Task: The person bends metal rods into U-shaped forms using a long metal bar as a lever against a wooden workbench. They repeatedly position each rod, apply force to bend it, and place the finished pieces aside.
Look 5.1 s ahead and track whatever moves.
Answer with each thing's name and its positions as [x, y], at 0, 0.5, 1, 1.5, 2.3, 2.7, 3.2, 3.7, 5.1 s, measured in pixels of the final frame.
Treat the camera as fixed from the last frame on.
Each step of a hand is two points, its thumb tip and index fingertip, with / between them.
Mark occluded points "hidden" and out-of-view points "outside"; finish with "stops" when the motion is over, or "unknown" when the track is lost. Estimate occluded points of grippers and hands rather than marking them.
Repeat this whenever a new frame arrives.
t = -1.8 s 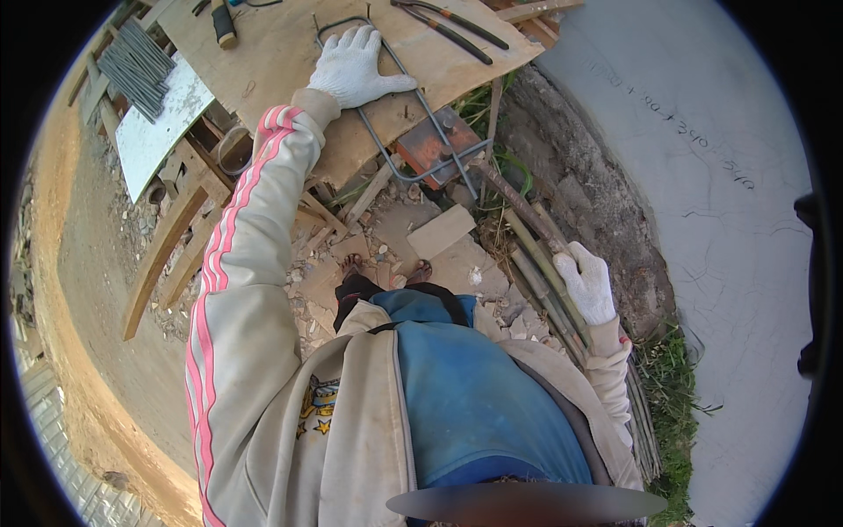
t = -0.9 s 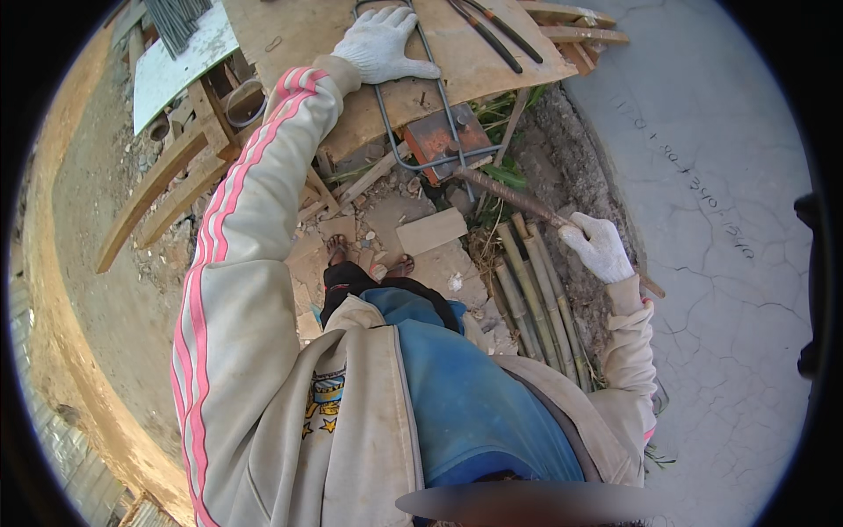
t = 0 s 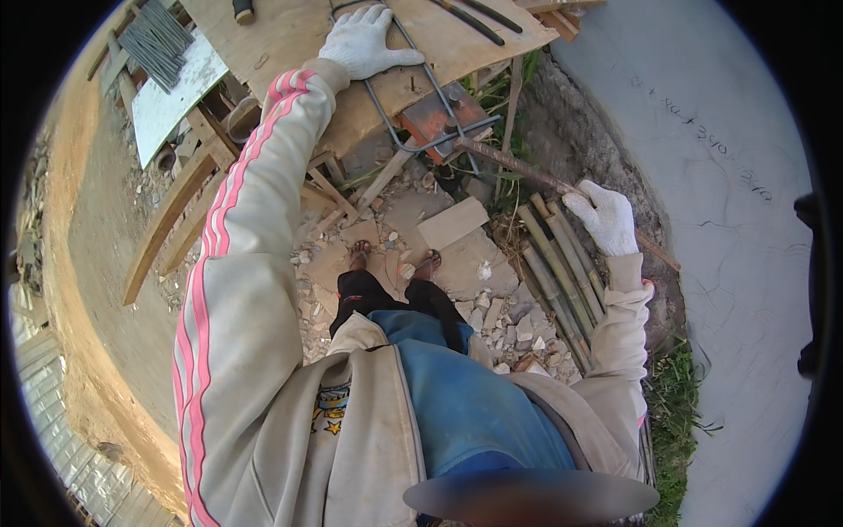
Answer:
long rusty metal lever bar: [566, 190] [534, 225] [501, 259] [467, 280] [463, 284] [471, 282] [486, 287] [473, 288] [383, 295]
bent rectangular steel rod loop: [406, 82] [415, 79] [426, 73] [429, 71] [423, 68] [424, 67] [429, 71] stops
left hand: [421, 58]/[389, 9] [428, 59]/[393, 8] [449, 62]/[411, 12] [452, 63]/[414, 9] [444, 57]/[408, 7] [446, 58]/[409, 8] [451, 62]/[412, 13] [449, 61]/[412, 10] [458, 62]/[418, 14]
right hand: [566, 198]/[578, 199] [532, 237]/[545, 254] [494, 265]/[506, 283] [451, 308]/[468, 303] [438, 370]/[451, 363] [445, 369]/[454, 365] [460, 376]/[467, 373] [445, 376]/[451, 375] [310, 395]/[300, 399]

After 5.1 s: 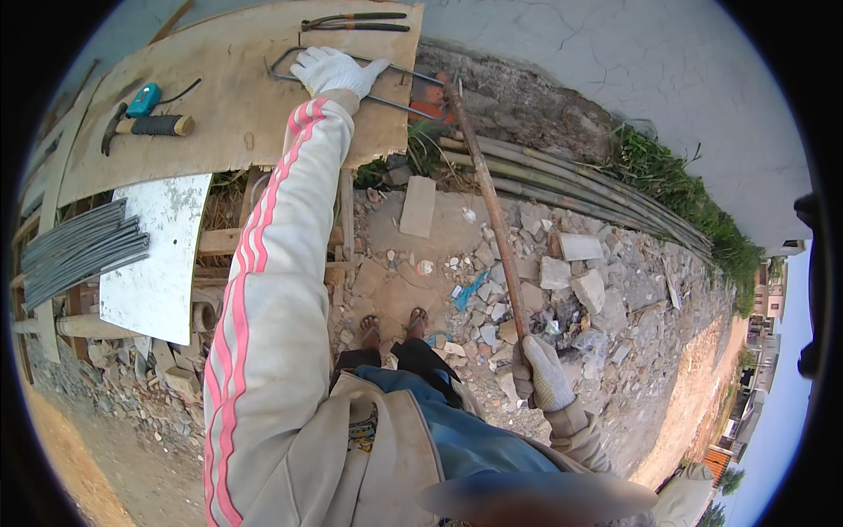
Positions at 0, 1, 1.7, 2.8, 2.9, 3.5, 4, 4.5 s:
long rusty metal lever bar: [498, 224] [475, 236] [480, 237] [454, 232] [453, 230] [412, 235] [394, 239] [372, 235]
right hand: [527, 339]/[520, 356] [488, 343]/[473, 371] [500, 339]/[490, 364] [450, 350]/[444, 374] [444, 352]/[438, 374] [357, 349]/[359, 364] [318, 350]/[327, 366] [297, 331]/[297, 343]

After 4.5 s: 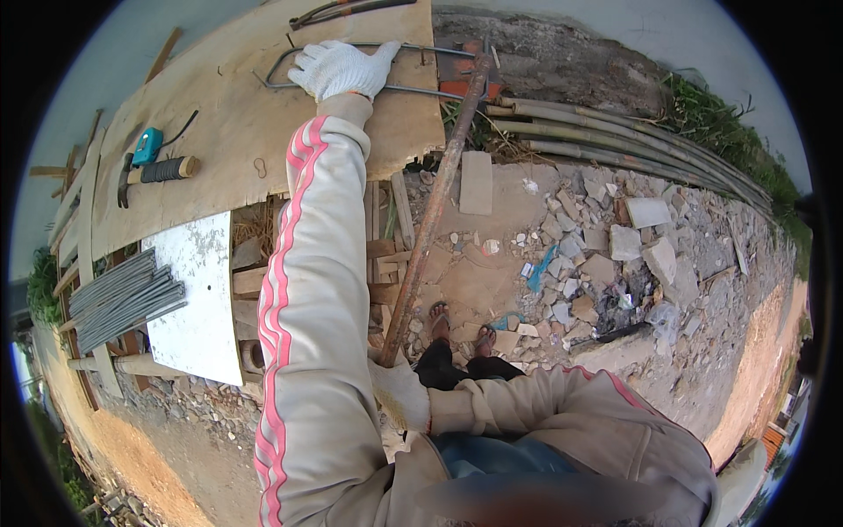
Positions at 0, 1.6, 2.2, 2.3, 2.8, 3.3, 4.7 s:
long rusty metal lever bar: [424, 240] [423, 204] [515, 110] [574, 78] [492, 52] [478, 49] [489, 62]
bent rectangular steel rod loop: [379, 69] [379, 73] [377, 71] [379, 73] [357, 98] [351, 82] [449, 170]
left hand: [393, 49]/[324, 47] [383, 52]/[317, 52] [362, 46]/[330, 48] [345, 55]/[313, 55] [283, 94]/[246, 104] [237, 69]/[237, 71] [407, 277]/[431, 275]
right hand: [354, 354]/[355, 365] [347, 369]/[344, 370] [451, 295]/[452, 287] [505, 234]/[506, 228] [474, 47]/[474, 49] [466, 53]/[468, 51] [480, 74]/[479, 77]

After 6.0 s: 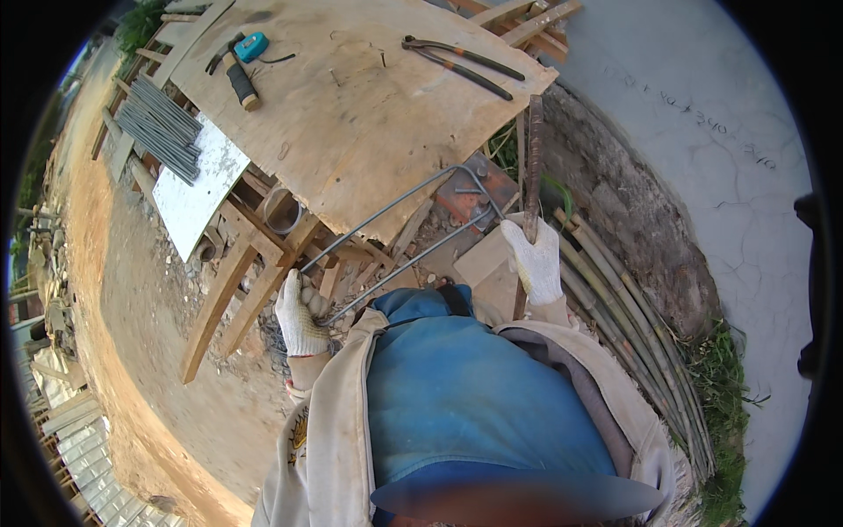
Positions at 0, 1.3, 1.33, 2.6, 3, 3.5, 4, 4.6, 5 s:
long rusty metal lever bar: [531, 217] [528, 218] [528, 218] [599, 235] [600, 222] [600, 226] [597, 226] [569, 267] [554, 295]
left hand: [292, 271]/[303, 284] [303, 265]/[312, 278] [303, 266]/[313, 277] [302, 267]/[313, 278] [301, 269]/[312, 278] [300, 270]/[312, 279] [301, 265]/[314, 274] [315, 259]/[324, 274] [330, 260]/[340, 276]
right hand: [504, 224]/[505, 224] [502, 213]/[504, 217] [502, 213]/[505, 217] [585, 244]/[601, 242] [585, 233]/[605, 230] [583, 235]/[607, 232] [580, 234]/[600, 229] [556, 270]/[573, 277] [541, 285]/[553, 301]

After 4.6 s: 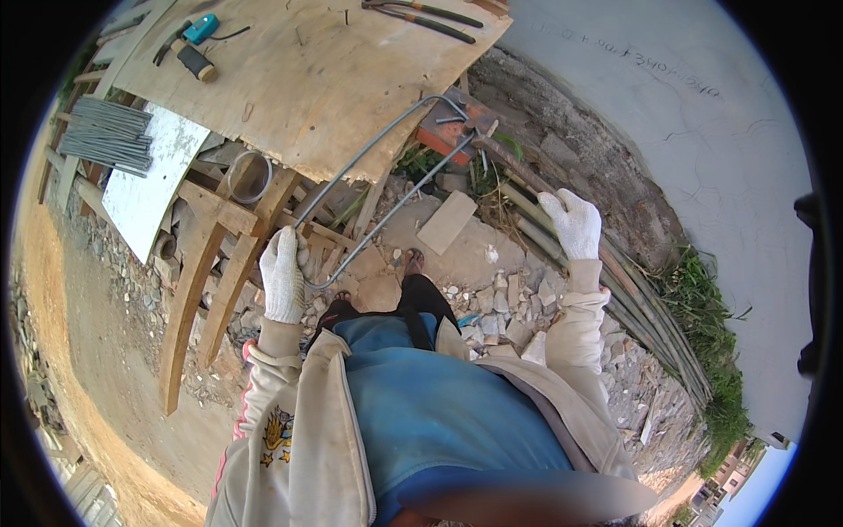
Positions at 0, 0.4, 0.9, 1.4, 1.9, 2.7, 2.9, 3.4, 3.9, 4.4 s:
long rusty metal lever bar: [551, 194] [544, 221] [530, 261] [542, 265] [520, 283] [497, 285] [488, 297] [473, 301] [414, 302] [371, 299]
left hand: [289, 228]/[300, 243] [307, 223]/[320, 241] [318, 214]/[331, 232] [320, 208]/[333, 227] [327, 202]/[334, 223] [328, 205]/[338, 228] stops
right hand: [540, 197]/[555, 204] [531, 211]/[542, 229] [525, 271]/[535, 281] [544, 364]/[549, 370] [512, 377]/[518, 384] [476, 388]/[489, 386] [468, 396]/[476, 400] [459, 406]/[449, 411] [381, 399]/[372, 410] [333, 359]/[312, 395]

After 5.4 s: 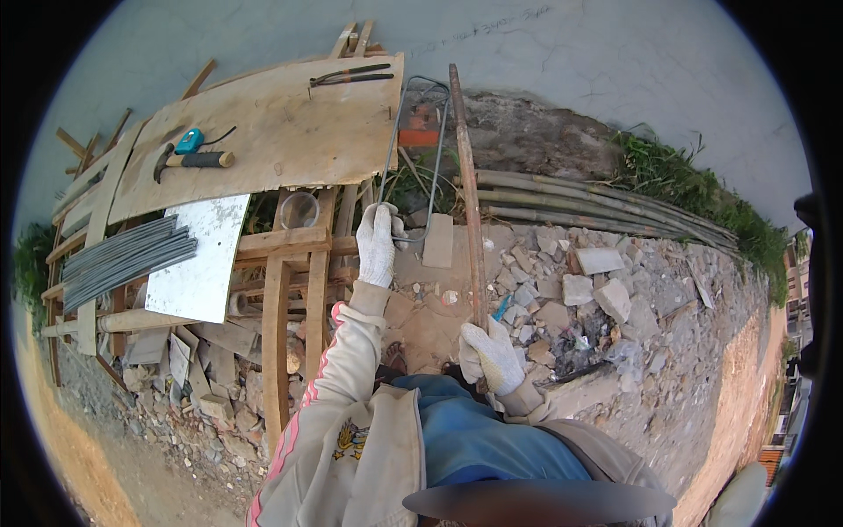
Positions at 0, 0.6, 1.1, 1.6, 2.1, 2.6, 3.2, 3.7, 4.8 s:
long rusty metal lever bar: [472, 217] [535, 274] [491, 292] [494, 318] hidden hidden [496, 236] [499, 186] [574, 174]
bent rectangular steel rod loop: [415, 155] [416, 356] [380, 446] hidden hidden hidden hidden hidden hidden
straight steel rod: hidden hidden hidden hidden hidden [139, 287] [139, 281] [268, 195] [445, 122]
left hand: [383, 208]/[394, 213] [398, 354]/[403, 361] [404, 445]/[414, 453] [392, 375]/[388, 372] [150, 256]/[154, 260] [138, 280]/[141, 290] [118, 278]/[122, 278] [329, 189]/[327, 185] [489, 134]/[489, 135]
right hand: [465, 325]/[474, 344] [534, 290]/[538, 294] [500, 305]/[507, 300] [511, 316]/[516, 299] [501, 279]/[514, 270] [501, 273]/[516, 268] [490, 254]/[502, 248] [486, 204]/[489, 204] [575, 182]/[580, 178]

